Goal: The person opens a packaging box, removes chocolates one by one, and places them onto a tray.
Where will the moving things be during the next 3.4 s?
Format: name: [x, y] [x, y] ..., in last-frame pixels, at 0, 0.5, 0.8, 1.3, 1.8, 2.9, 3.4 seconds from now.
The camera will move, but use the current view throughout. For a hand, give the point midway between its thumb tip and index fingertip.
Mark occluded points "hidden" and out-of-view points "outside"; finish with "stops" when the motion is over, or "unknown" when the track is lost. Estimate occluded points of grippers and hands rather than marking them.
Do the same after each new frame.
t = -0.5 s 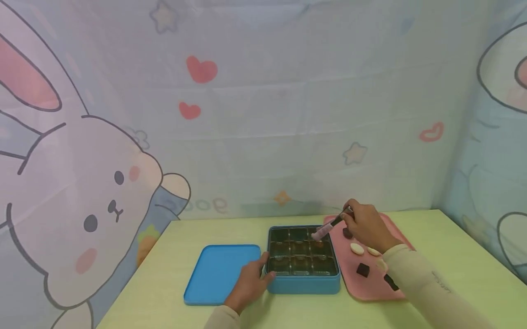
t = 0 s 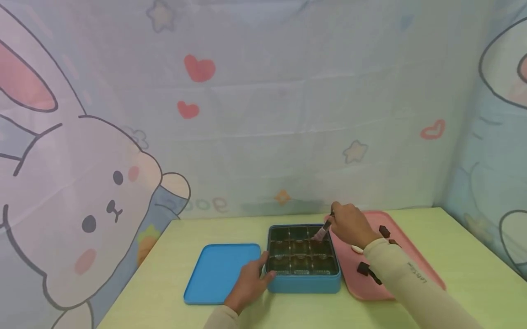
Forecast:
metal tongs with pink tips: [326, 227] [336, 219] [371, 219] [423, 248] [427, 250] [448, 243] hidden
round white chocolate: [320, 235] [322, 232] [350, 229] [399, 259] [404, 262] stops
right hand: [324, 215] [341, 207] [378, 208] [429, 235] [433, 238] [456, 237] unknown

